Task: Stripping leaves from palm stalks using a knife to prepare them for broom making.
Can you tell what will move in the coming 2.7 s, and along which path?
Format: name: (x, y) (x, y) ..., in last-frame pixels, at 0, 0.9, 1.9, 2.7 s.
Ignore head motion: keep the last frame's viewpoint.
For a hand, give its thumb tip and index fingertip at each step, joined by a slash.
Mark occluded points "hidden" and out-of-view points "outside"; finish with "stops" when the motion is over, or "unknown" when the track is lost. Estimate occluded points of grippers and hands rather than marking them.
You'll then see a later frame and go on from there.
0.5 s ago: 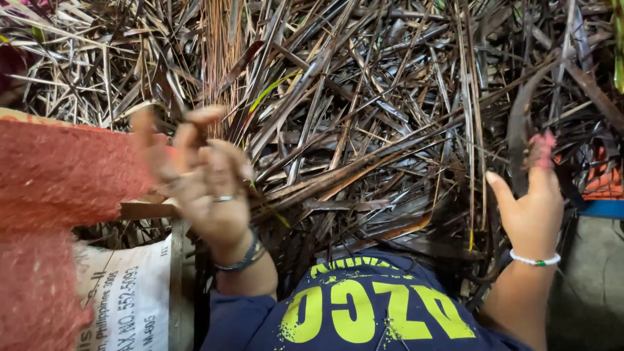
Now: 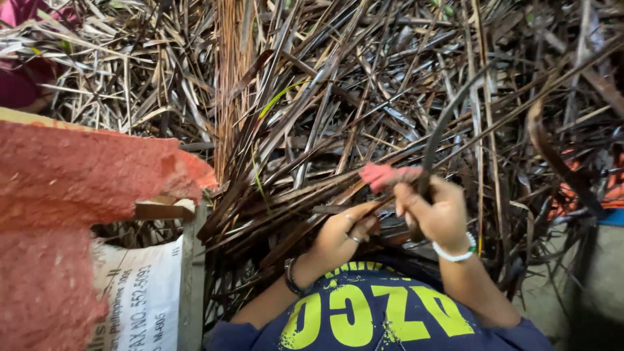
curved dark knife: (426, 174) (390, 201) (385, 186) (366, 194)
long brown palm leaf stalk: hidden (385, 92) (442, 117) (440, 108)
left hand: (374, 220)/(377, 205) (339, 174)/(342, 168) (363, 189)/(365, 187) (356, 192)/(362, 211)
right hand: (393, 185)/(391, 182) (401, 221)/(389, 194) (391, 190)/(374, 172) (376, 204)/(357, 184)

